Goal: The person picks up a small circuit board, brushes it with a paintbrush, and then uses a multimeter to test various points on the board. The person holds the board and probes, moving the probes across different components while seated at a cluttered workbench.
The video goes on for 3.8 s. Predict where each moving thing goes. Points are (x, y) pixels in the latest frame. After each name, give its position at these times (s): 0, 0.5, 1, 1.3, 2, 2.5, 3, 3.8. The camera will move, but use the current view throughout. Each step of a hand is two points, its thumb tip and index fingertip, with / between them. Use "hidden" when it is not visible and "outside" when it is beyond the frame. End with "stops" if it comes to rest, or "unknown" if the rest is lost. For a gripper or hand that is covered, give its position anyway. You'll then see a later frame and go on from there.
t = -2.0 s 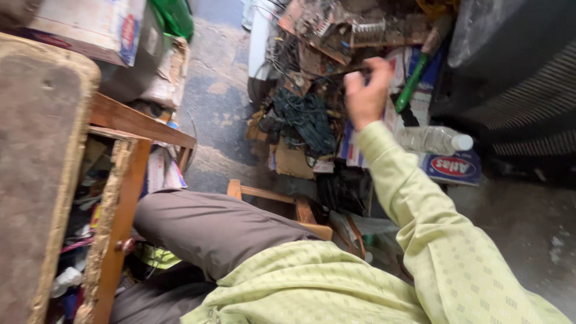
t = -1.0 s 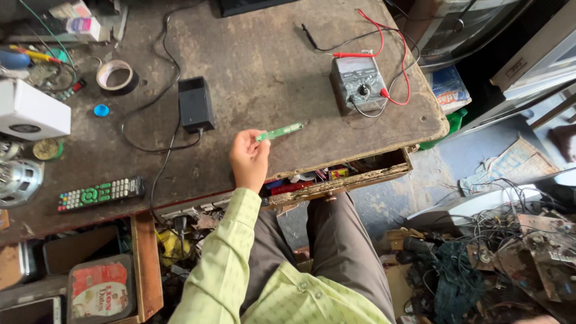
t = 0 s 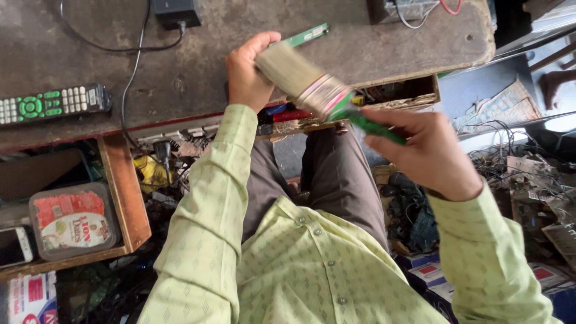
narrow green circuit board: (301, 38) (276, 50) (297, 39) (297, 39) (302, 40) (300, 41) (300, 41) (297, 45)
green-handled paintbrush: (326, 97) (351, 74) (382, 99) (372, 94) (311, 115) (306, 117) (305, 118) (387, 81)
right hand: (379, 128)/(376, 102) (378, 120)/(381, 93) (405, 147)/(406, 131) (391, 149)/(395, 129) (353, 161)/(356, 137) (351, 164)/(353, 140) (346, 164)/(348, 140) (388, 131)/(394, 109)

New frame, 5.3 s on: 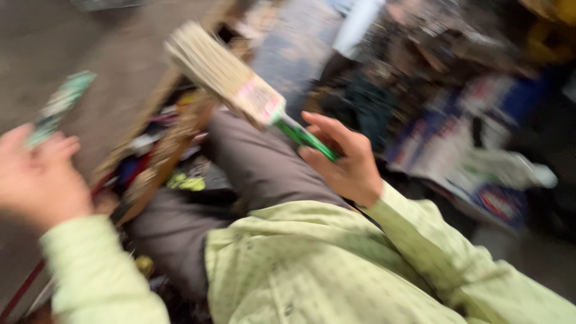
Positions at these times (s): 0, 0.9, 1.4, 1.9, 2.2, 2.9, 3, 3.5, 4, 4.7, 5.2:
narrow green circuit board: (59, 108) (47, 130) (38, 146) (88, 184) (125, 175) (116, 179) (89, 203) (105, 189) (125, 180) (144, 173) (147, 169)
green-handled paintbrush: (259, 103) (538, 88) hidden hidden hidden hidden hidden hidden hidden hidden hidden
tiny metal component: hidden hidden hidden hidden hidden (196, 164) (211, 140) (200, 169) (192, 190) hidden hidden
right hand: (308, 154)/(310, 117) (523, 87)/(562, 73) (438, 65)/(467, 53) (174, 209)/(144, 180) (182, 202)/(172, 195) (203, 161)/(200, 164) (216, 136)/(211, 140) (213, 166)/(201, 166) (202, 185)/(195, 186) (195, 194)/(192, 198) (193, 197)/(193, 200)

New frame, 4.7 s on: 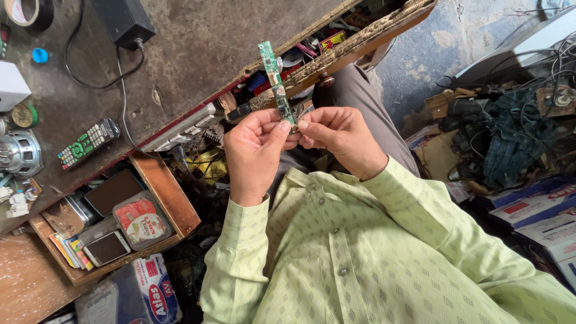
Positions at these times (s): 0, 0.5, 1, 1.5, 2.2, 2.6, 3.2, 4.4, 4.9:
narrow green circuit board: (277, 86) (280, 84) (274, 89) (264, 119) (262, 117) (262, 118) (265, 117) (269, 126) (271, 116)
left hand: (285, 121)/(287, 112) (286, 122)/(286, 114) (265, 117)/(255, 95) (222, 110)/(242, 110) (218, 110)/(236, 110) (217, 111)/(233, 102) (220, 111)/(231, 108) (233, 114)/(235, 135) (237, 121)/(239, 111)
right hand: (305, 126)/(300, 128) (301, 128)/(299, 130) (310, 119)/(304, 112) (302, 129)/(295, 119) (308, 120)/(299, 110) (306, 122)/(296, 111) (309, 119)/(298, 108) (308, 113)/(301, 127) (315, 113)/(307, 105)

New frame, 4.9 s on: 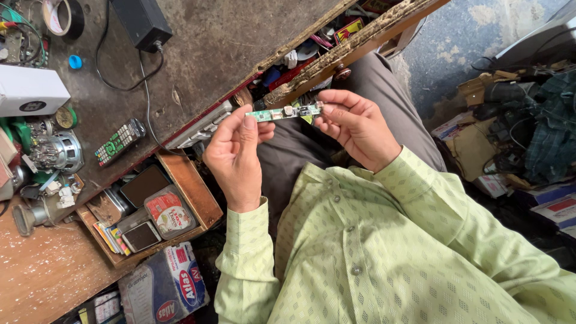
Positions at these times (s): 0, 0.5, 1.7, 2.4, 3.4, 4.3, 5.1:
narrow green circuit board: (284, 112) (286, 114) (287, 115) (277, 114) (268, 118) stops
left hand: (249, 118)/(252, 108) (246, 119)/(253, 106) (245, 120)/(257, 108) (229, 121)/(242, 110) (283, 126)/(229, 97) (277, 122)/(233, 100) (282, 124)/(234, 98)
right hand: (330, 107)/(323, 99) (331, 106)/(322, 101) (331, 108)/(321, 105) (328, 111)/(317, 101) (316, 125)/(307, 109) stops

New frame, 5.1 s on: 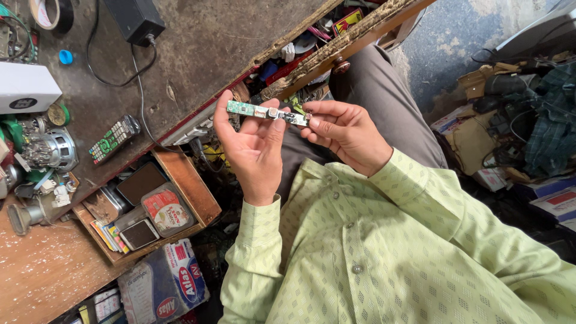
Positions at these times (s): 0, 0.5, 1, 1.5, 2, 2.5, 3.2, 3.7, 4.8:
left hand: (280, 120)/(231, 93) (272, 120)/(237, 93) (274, 122)/(231, 89) (279, 122)/(232, 88) (277, 121)/(236, 86) (266, 116)/(243, 89) (261, 117)/(240, 88) (260, 116)/(237, 91) (265, 116)/(237, 92)
right hand: (317, 120)/(307, 107) (312, 128)/(301, 116) (312, 129)/(302, 118) (315, 127)/(304, 117) (317, 124)/(307, 114) (318, 122)/(309, 111) (320, 121)/(311, 111) (319, 121)/(310, 111) (310, 127)/(306, 117)

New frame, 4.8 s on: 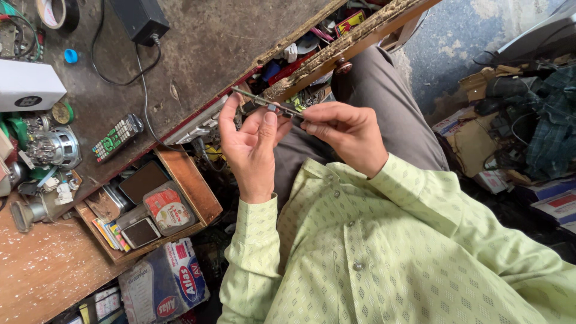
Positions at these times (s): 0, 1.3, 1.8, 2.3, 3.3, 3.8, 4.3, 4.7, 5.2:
narrow green circuit board: (268, 103) outside (280, 5) stops
red multimeter probe: hidden hidden hidden outside outside outside (276, 207) (270, 147) (288, 54)
black multimeter probe: hidden hidden hidden hidden outside outside (268, 28) (283, 139) (217, 31)
left hand: (267, 115)/(239, 93) (274, 18)/outside (221, 36)/(212, 46) (223, 34)/(213, 42) (224, 35)/(215, 41) (228, 32)/(223, 41) (305, 109)/(284, 91) (284, 113)/(273, 104) (233, 20)/(214, 20)
right hand: (312, 127)/(307, 117) (319, 255)/(299, 255) unknown

